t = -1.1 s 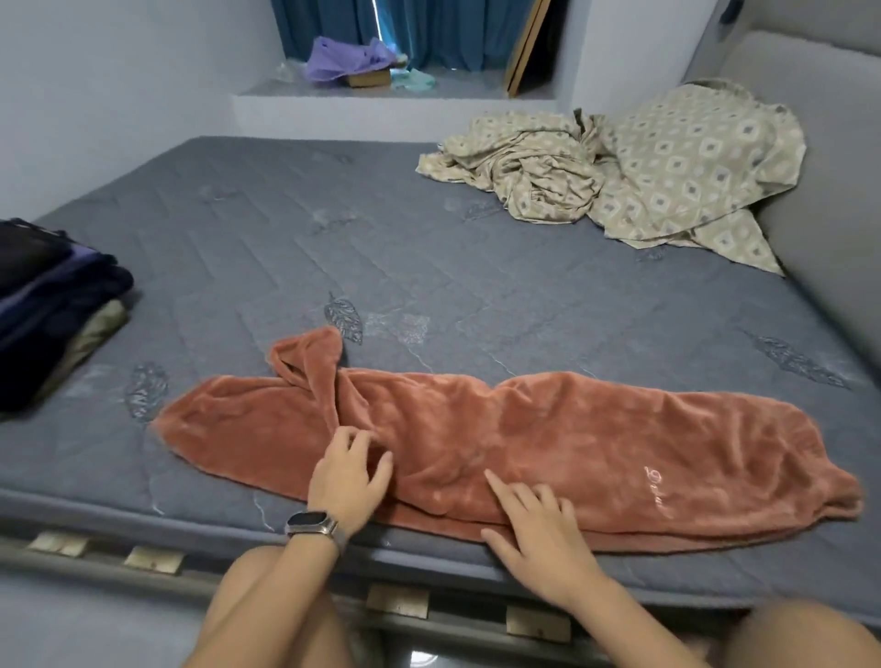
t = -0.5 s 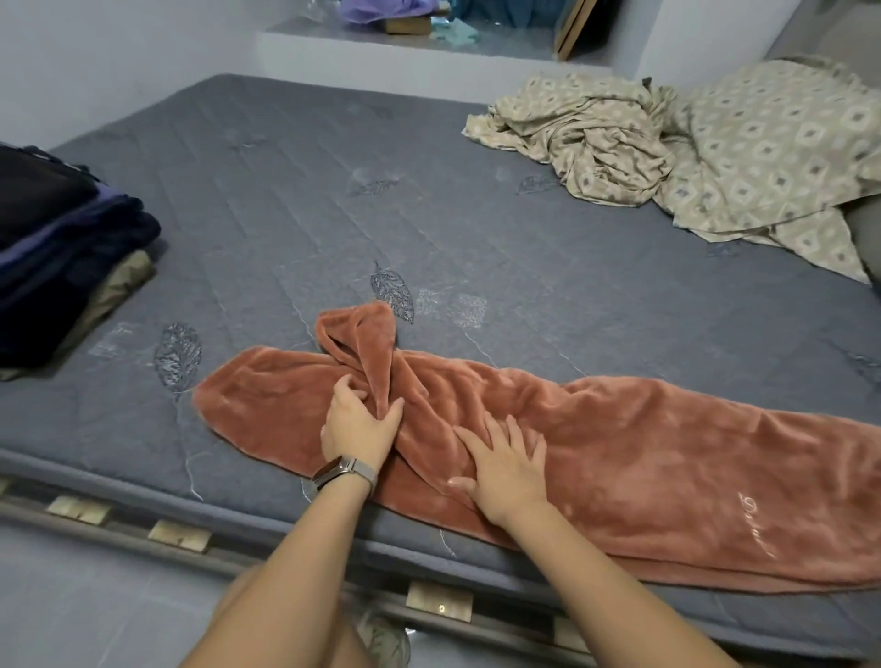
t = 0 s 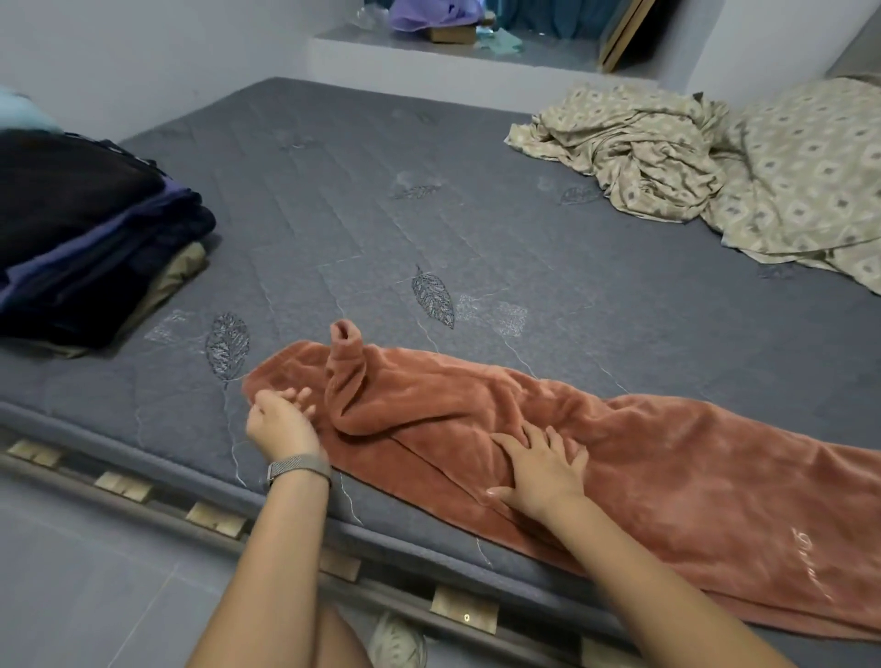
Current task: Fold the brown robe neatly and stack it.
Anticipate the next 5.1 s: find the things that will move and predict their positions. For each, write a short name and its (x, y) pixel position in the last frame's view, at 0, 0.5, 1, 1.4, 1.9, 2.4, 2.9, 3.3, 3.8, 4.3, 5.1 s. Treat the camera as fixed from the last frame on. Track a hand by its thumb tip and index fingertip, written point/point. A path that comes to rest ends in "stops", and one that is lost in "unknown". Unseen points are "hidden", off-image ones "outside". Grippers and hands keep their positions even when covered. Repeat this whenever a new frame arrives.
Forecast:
rust-brown fleece robe: (606, 475) (603, 472) (594, 473) (593, 467) (711, 495) (722, 502) (705, 505) (706, 509) (739, 514) (657, 471) (594, 480)
left hand: (273, 396)/(289, 390) (285, 370)/(293, 387) (316, 385)/(267, 407) (376, 354)/(356, 355) (746, 519)/(742, 496) (722, 558)/(725, 523) (752, 611)/(708, 538) (602, 515)/(615, 486) (703, 573)/(719, 474) (529, 440)/(542, 432) (510, 434)/(500, 441)
right hand: (483, 489)/(489, 431) (446, 469)/(447, 462) (445, 489)/(433, 468) (625, 465)/(609, 430) outside outside outside outside outside (640, 406)/(660, 351) (621, 452)/(643, 409)

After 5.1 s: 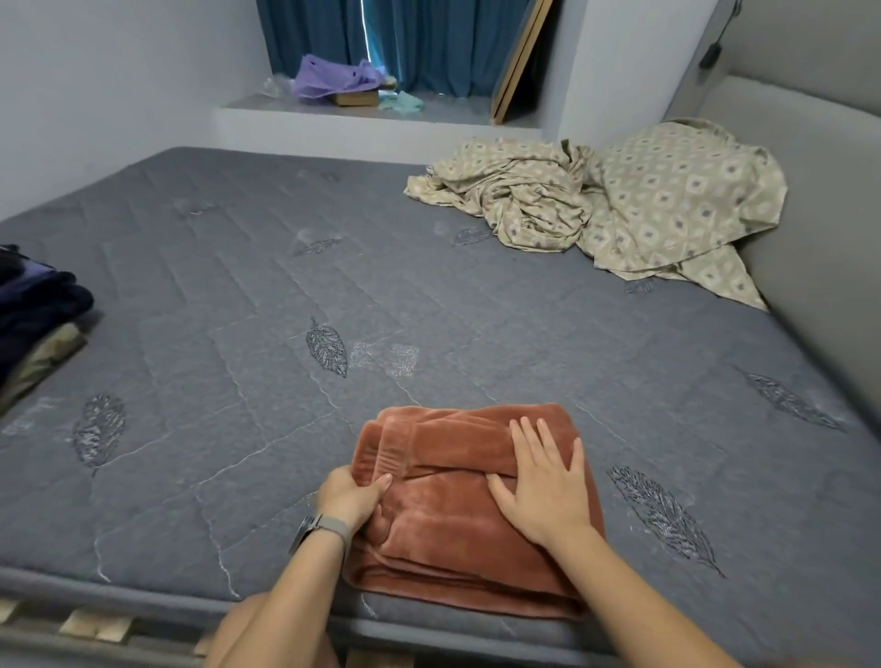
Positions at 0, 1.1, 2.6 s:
rust-brown fleece robe: (472, 507) (328, 385) outside
left hand: (392, 475)/(382, 484) (237, 357)/(248, 387) outside
right hand: (488, 476)/(515, 430) (390, 344)/(399, 374) outside

